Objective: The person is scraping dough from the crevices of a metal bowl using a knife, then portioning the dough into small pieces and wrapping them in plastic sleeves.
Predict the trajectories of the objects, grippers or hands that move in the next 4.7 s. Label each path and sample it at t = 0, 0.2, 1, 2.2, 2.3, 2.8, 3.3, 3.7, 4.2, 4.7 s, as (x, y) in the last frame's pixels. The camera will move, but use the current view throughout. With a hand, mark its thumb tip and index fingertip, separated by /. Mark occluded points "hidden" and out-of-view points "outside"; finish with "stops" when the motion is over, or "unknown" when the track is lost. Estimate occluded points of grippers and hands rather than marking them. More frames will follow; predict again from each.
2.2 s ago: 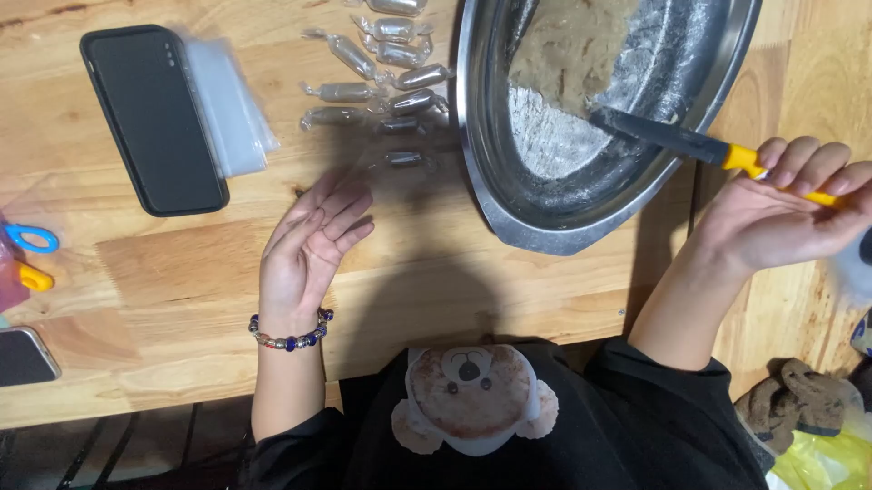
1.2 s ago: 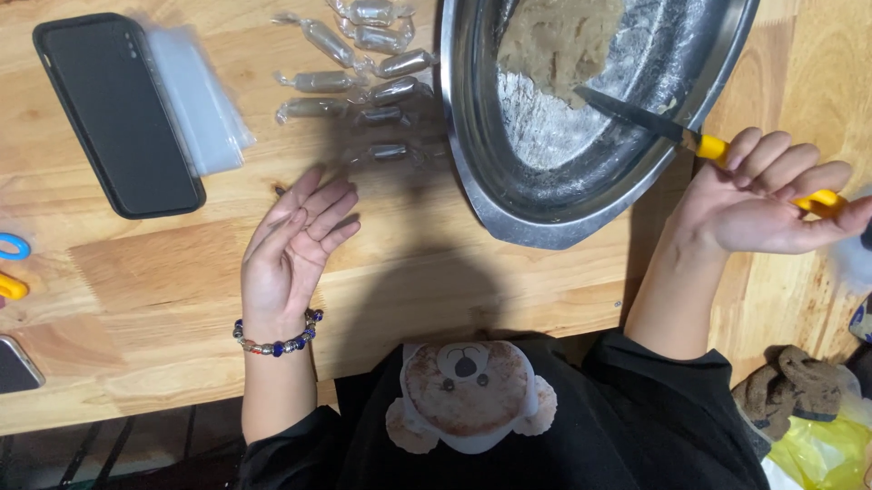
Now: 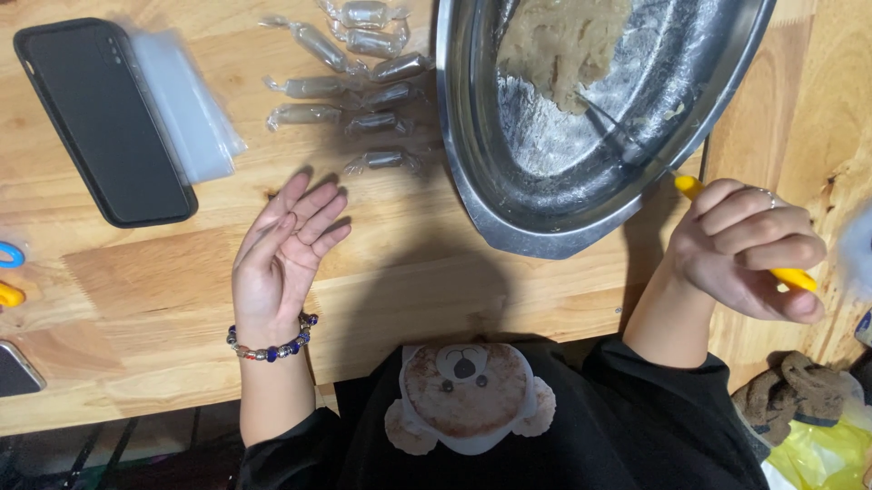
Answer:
yellow-handled knife: (679, 181) (676, 188) (687, 197) (600, 163) (644, 177) (667, 184) (667, 210) (674, 183) (696, 176) (675, 182)
right hand: (803, 292)/(748, 271) (794, 309)/(741, 286) (828, 327)/(765, 293) (568, 284)/(585, 268) (607, 299)/(630, 286) (789, 299)/(722, 280) (763, 339)/(711, 311) (806, 287)/(739, 273) (846, 281)/(766, 269) (801, 291)/(733, 275)

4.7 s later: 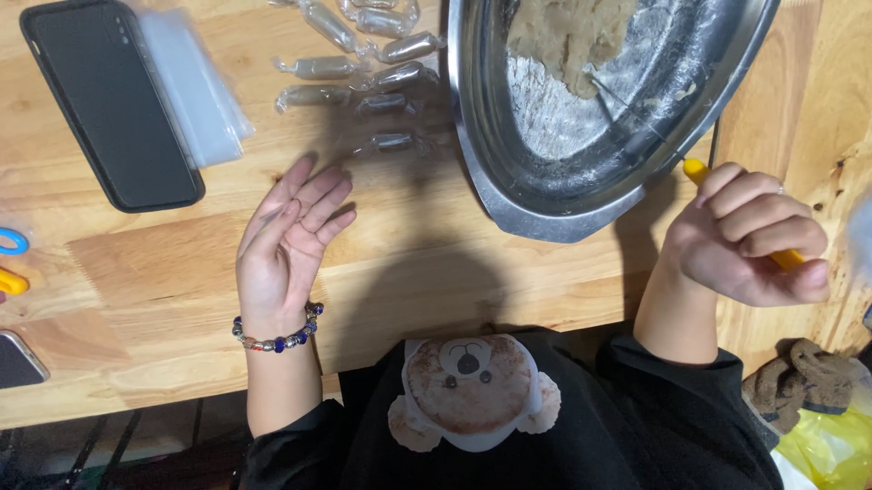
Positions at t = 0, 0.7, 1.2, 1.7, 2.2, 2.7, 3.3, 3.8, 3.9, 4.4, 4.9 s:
yellow-handled knife: (688, 163) (686, 189) (687, 167) (682, 163) (711, 170) (705, 164) (779, 141) (794, 130) (797, 128) (812, 118) (737, 124)
left hand: (295, 204)/(309, 160) (295, 203)/(309, 159) (295, 205)/(308, 159) (296, 203)/(310, 160) (298, 205)/(310, 159) (297, 206)/(309, 160) (307, 214)/(324, 172) (322, 217)/(341, 175) (317, 223)/(339, 179) (318, 217)/(334, 176) (324, 219)/(340, 177)
right hand: (818, 268)/(747, 256) (787, 322)/(727, 295) (795, 277)/(733, 264) (809, 270)/(738, 259) (842, 285)/(766, 269) (851, 264)/(770, 253) outside/(844, 229) unknown

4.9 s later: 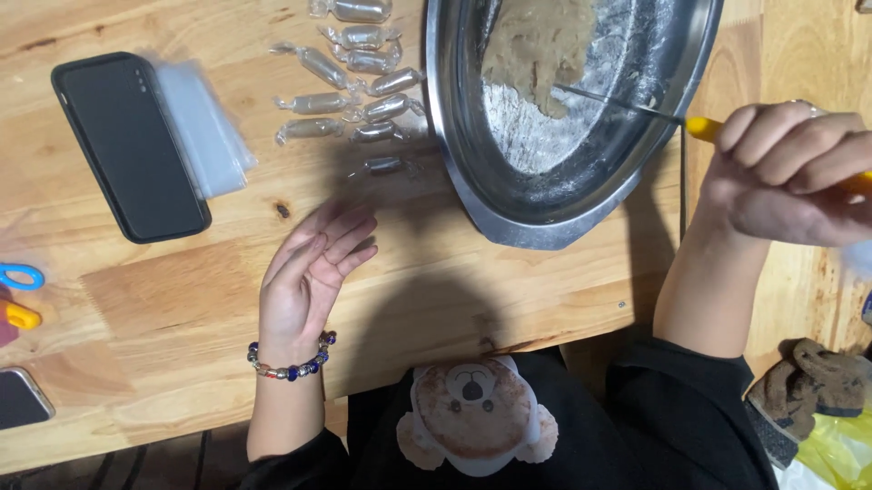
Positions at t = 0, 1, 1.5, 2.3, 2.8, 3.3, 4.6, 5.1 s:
yellow-handled knife: (691, 125) (684, 136) (736, 175) (694, 123) (709, 117) (774, 182) (628, 152) (654, 155)
left hand: (322, 238)/(336, 200) (385, 241)/(397, 206) (371, 234)/(401, 209) (376, 230)/(405, 206) stops
right hand: outside/(805, 195) (823, 200)/(777, 200) (869, 281)/(812, 254) (846, 193)/(781, 200) (851, 191)/(797, 199) (857, 261)/(833, 275) (716, 244)/(695, 243) (752, 246)/(736, 240)

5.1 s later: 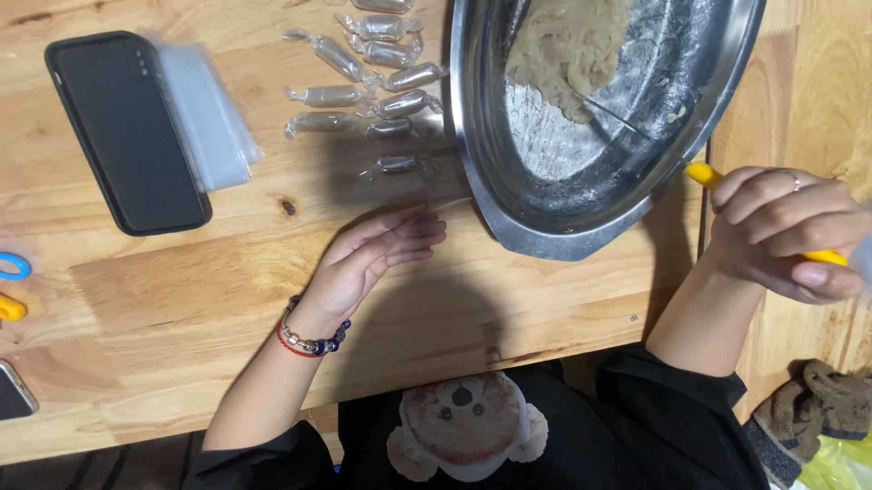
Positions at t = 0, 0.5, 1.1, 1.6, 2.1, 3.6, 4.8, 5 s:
yellow-handled knife: (691, 167) (684, 160) (690, 143) (678, 162) (705, 147) (704, 88) (728, 104) (717, 131)
right hand: (797, 270)/(774, 261) (793, 248)/(765, 248) (806, 228)/(773, 229) (789, 246)/(777, 242) (824, 221)/(798, 224) outside/(841, 90) outside/(856, 120) outside/(835, 149)

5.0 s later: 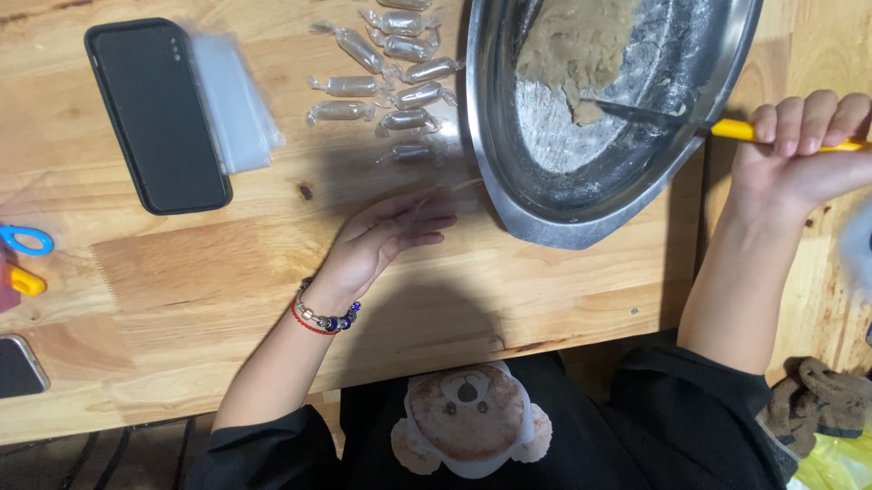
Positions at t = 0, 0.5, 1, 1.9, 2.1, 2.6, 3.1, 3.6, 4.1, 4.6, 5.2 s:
yellow-handled knife: (715, 128) (710, 180) (731, 171) (674, 186) (689, 192) (672, 167) (702, 184) (658, 185) (676, 181) (733, 165) (694, 159)
small piece of dough: (587, 113) (559, 168) (546, 138) (546, 138) (545, 144) (544, 141) (537, 169) (536, 167) (537, 168) (538, 177) (538, 177)
right hand: outside/(826, 145) outside/(828, 202) (871, 176)/(845, 202) (811, 194)/(765, 232) (842, 202)/(787, 239) (801, 169)/(765, 205) (850, 181)/(805, 217) (814, 155)/(766, 196) (838, 159)/(783, 197) (867, 166)/(845, 197) (845, 156)/(795, 194)

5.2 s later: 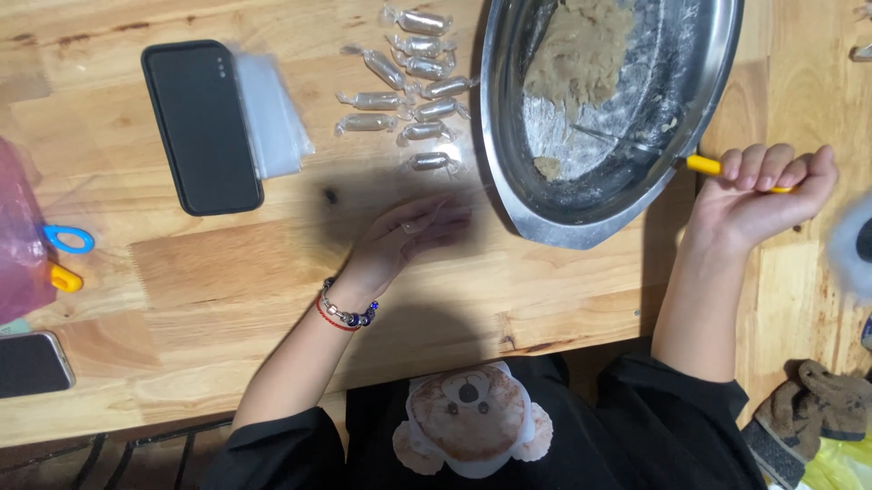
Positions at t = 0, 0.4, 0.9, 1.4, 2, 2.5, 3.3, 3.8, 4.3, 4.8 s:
yellow-handled knife: (688, 161) (667, 187) (644, 217) (649, 217) (695, 209) (678, 148) (683, 121) (707, 124) (761, 108) (694, 145)
right hand: (823, 153)/(781, 188) (791, 198)/(747, 235) (768, 237)/(721, 269) (786, 235)/(734, 267) (829, 202)/(792, 234) (795, 137)/(773, 166) (807, 123)/(776, 153) (843, 113)/(814, 148) outside/(858, 149) (864, 146)/(797, 152)

